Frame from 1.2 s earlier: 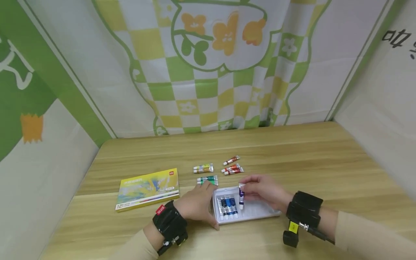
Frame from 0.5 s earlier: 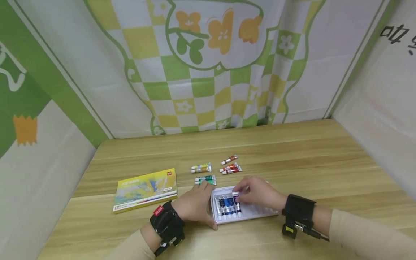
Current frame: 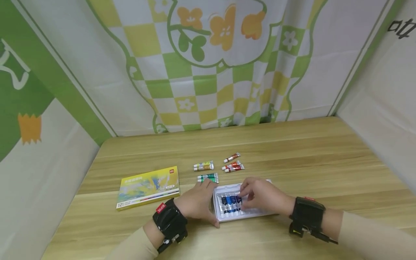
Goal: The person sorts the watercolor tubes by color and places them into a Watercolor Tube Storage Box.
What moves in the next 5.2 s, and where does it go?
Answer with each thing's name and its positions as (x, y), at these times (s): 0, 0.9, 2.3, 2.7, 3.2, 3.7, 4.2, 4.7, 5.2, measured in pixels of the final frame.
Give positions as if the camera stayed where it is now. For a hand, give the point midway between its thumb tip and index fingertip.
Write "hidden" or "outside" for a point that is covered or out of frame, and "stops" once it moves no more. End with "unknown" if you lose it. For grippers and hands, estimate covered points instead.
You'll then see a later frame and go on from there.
brown paint tube: (232, 157) (232, 157) (231, 159) (232, 160) (232, 159) (230, 155) (239, 162) (243, 197) (244, 202)
right hand: (234, 202) (233, 204) (229, 154) (224, 156) (222, 151) (224, 150) (229, 151) (233, 184) (235, 191)

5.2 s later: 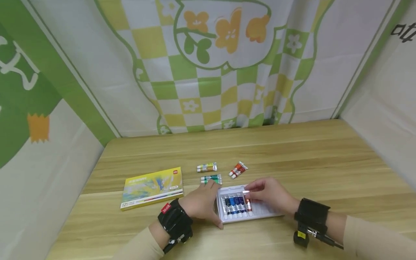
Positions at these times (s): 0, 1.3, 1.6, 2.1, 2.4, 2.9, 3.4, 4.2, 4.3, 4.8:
orange-red paint tube: (237, 169) (237, 169) (237, 169) (237, 169) (237, 169) (236, 170) (230, 166) (228, 161) (229, 160) (242, 180)
right hand: (238, 192) (242, 204) (243, 205) (242, 199) (234, 183) (229, 166) (221, 165) (219, 157) (219, 156) (234, 169)

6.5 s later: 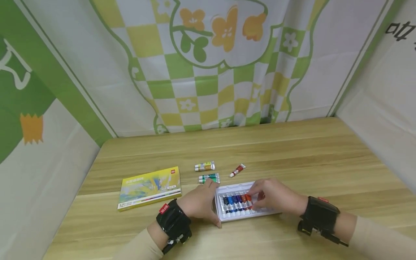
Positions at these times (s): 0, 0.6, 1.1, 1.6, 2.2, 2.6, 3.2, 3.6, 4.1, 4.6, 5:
crimson paint tube: (237, 170) (237, 170) (237, 170) (237, 171) (238, 171) (238, 171) (236, 168) (240, 182) (255, 199) stops
right hand: (243, 201) (243, 203) (243, 201) (235, 177) (228, 167) (227, 166) (225, 164) (229, 172) (244, 189) (246, 194) (248, 198)

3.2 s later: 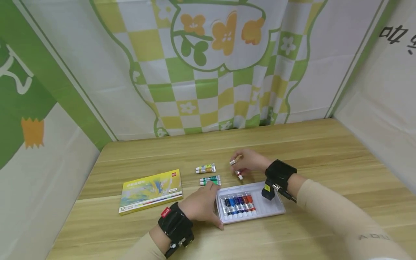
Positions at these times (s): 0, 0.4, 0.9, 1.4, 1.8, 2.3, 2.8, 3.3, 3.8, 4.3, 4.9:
crimson paint tube: (237, 170) (241, 183) (256, 200) stops
right hand: (225, 166) (230, 174) (245, 190) (247, 195) (249, 199) (248, 201) (249, 200) (218, 174) (200, 169) (204, 172) (207, 163)

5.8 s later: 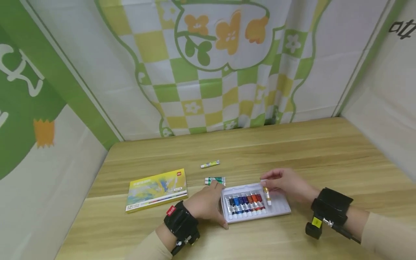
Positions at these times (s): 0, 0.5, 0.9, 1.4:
right hand: (254, 179) (253, 190) (257, 197) (258, 200)

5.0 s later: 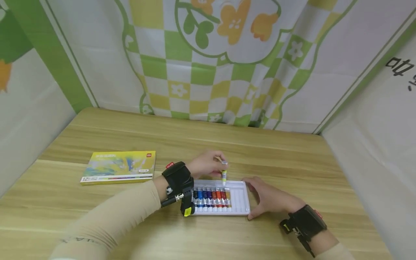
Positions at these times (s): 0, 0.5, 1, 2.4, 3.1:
lemon yellow paint tube: (224, 173) (236, 190) (235, 197) (234, 202) (234, 202)
left hand: (222, 166) (231, 176) (232, 185) (229, 199) (229, 200)

